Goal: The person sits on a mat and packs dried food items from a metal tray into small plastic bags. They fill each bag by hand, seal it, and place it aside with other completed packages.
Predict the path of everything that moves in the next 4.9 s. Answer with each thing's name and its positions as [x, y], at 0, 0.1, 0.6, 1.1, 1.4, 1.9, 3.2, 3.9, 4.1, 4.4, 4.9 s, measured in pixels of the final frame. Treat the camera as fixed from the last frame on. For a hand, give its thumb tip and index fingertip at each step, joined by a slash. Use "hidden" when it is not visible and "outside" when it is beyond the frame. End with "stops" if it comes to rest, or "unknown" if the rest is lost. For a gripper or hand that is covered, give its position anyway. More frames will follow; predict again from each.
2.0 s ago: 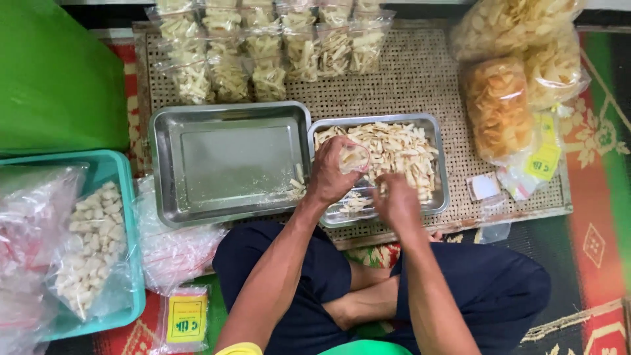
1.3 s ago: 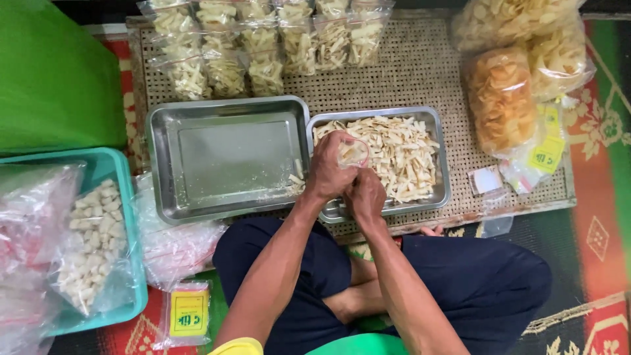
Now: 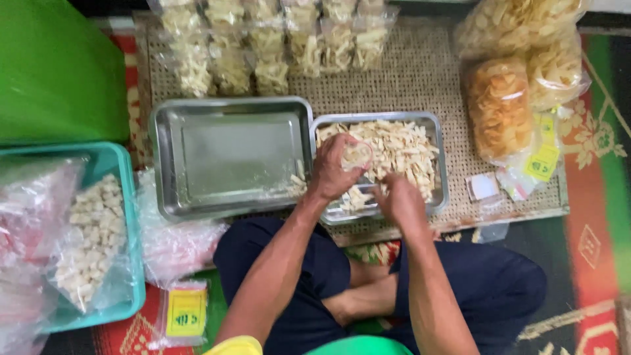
small clear zip bag of dried strips: [356, 157] [359, 156] [358, 156] [359, 158] [355, 157] [356, 155] [378, 195] [337, 115] [339, 119] [350, 128] [361, 140]
left hand: [366, 167]/[356, 144] [369, 167]/[357, 146] [366, 168]/[356, 145] [369, 169]/[358, 147] [366, 167]/[359, 147] [367, 167]/[356, 146] [360, 184]/[358, 177] [320, 100]/[336, 105] [322, 97]/[337, 100] [336, 112]/[336, 110] [344, 132]/[341, 124]
right hand: [371, 192]/[378, 186] [353, 207]/[367, 195] [355, 188]/[355, 191] [384, 165]/[386, 166] [365, 143]/[369, 142] [373, 159]/[369, 154] [403, 206]/[409, 211] [336, 207]/[360, 191] [336, 194]/[345, 191] [353, 194]/[357, 192] [405, 143]/[416, 141]

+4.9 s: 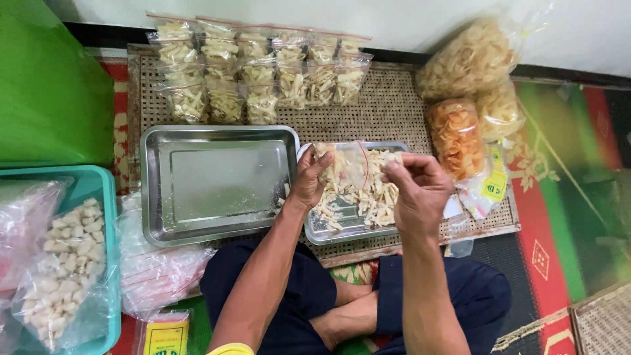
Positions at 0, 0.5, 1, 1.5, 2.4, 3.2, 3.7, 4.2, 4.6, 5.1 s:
small clear zip bag of dried strips: [343, 164] [341, 163] [340, 162] [349, 170] [338, 158] [343, 165] [345, 166] [343, 163] [344, 171] [354, 178]
left hand: [328, 156]/[325, 149] [329, 155]/[325, 147] [325, 148]/[324, 149] [331, 149]/[330, 160] [315, 143]/[317, 150] [322, 148]/[322, 155] [324, 150]/[324, 154] [319, 146]/[323, 153] [325, 147]/[326, 154] [336, 149]/[347, 164]
right hand: [388, 162]/[397, 160] [365, 164]/[371, 162] [355, 174]/[361, 180] [374, 164]/[380, 145] [325, 198]/[331, 201] [380, 174]/[381, 177] [371, 171]/[371, 167] [360, 177]/[366, 182] [364, 169]/[374, 144] [371, 166]/[361, 169]

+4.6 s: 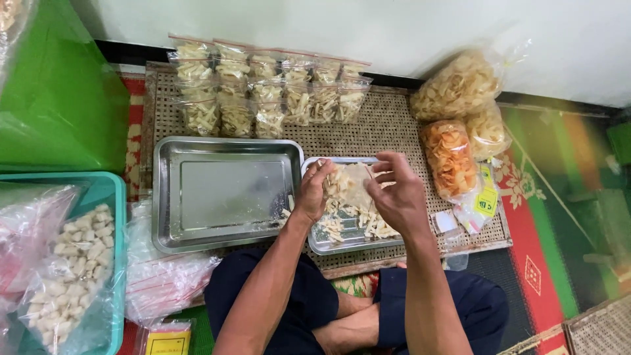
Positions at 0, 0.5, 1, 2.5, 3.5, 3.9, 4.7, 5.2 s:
small clear zip bag of dried strips: [347, 183] [357, 191] [332, 183] [332, 183] [345, 187] [359, 215] [336, 237] [325, 235]
left hand: [329, 161]/[329, 168] [339, 163]/[349, 178] [313, 161]/[318, 173] [327, 164]/[305, 166] [339, 170]/[322, 171] [373, 236]/[352, 188] [356, 239]/[334, 223] [345, 235]/[325, 219]
right hand: [366, 181]/[376, 158] [373, 179]/[364, 181] [342, 238]/[354, 229] [351, 183]/[349, 184] [357, 194]/[363, 200] [366, 228]/[368, 229] [370, 230]/[374, 222] [323, 232]/[328, 219]

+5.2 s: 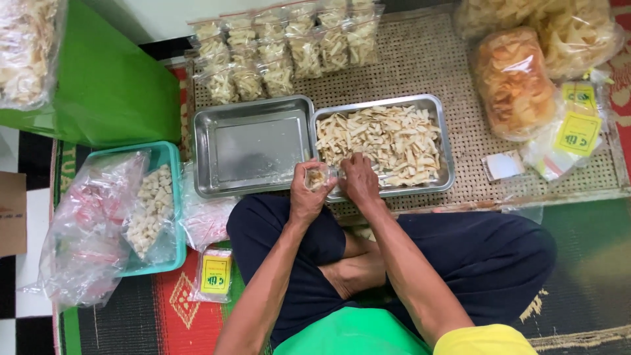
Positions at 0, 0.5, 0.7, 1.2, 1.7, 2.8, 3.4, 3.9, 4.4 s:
small clear zip bag of dried strips: [317, 178] [335, 178] [342, 178] [341, 175] [338, 179] [342, 175] [341, 175] [339, 179] [326, 181]
left hand: [337, 178]/[318, 164] [352, 180]/[339, 168] [357, 187]/[341, 162] [356, 189]/[341, 159] [354, 185]/[341, 159] [353, 186]/[336, 157] [354, 184]/[335, 156] [345, 183]/[336, 170] [335, 181]/[318, 163]
right hand: [340, 181]/[344, 168] [355, 187]/[360, 176] [362, 179]/[361, 176] [347, 165]/[350, 155] [345, 176]/[341, 167] [340, 175]/[334, 166] unknown

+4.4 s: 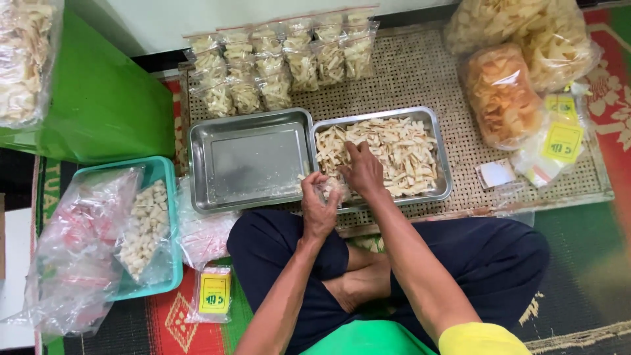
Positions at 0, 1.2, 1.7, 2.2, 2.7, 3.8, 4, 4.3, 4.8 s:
small clear zip bag of dried strips: [327, 189] [356, 185] [345, 178] [304, 158] [310, 168] [309, 170] [309, 168] [318, 161] [328, 161]
left hand: [336, 189]/[318, 172] [353, 176]/[354, 179] [312, 163]/[336, 169] [280, 146]/[304, 147] [286, 155]/[312, 156] [288, 157]/[313, 157] [289, 156]/[312, 156] [298, 148]/[320, 149] [306, 147]/[327, 147]
right hand: [341, 169]/[346, 147] [362, 182]/[366, 169] [355, 162]/[349, 159] [351, 203]/[362, 178] [353, 191]/[354, 185] [360, 204]/[352, 203] [363, 206]/[353, 203] [361, 201]/[356, 195] [349, 160]/[346, 147]

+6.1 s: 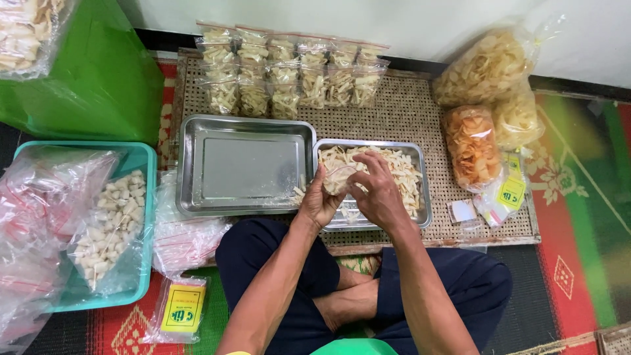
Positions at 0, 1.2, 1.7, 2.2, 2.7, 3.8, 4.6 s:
small clear zip bag of dried strips: [340, 177] [332, 178] [334, 179] [335, 180] [338, 180] [421, 226] [436, 266]
left hand: [322, 161]/[340, 166] [311, 163]/[327, 170] [317, 164]/[330, 171] [322, 164]/[332, 174] [322, 164]/[335, 172] [422, 259]/[368, 191] [443, 291]/[430, 245]
right hand: [351, 186]/[350, 184] [363, 190]/[359, 188] [377, 172]/[376, 169] [352, 181]/[347, 179] [364, 177]/[349, 175] [419, 219]/[425, 230] [433, 294]/[433, 260]

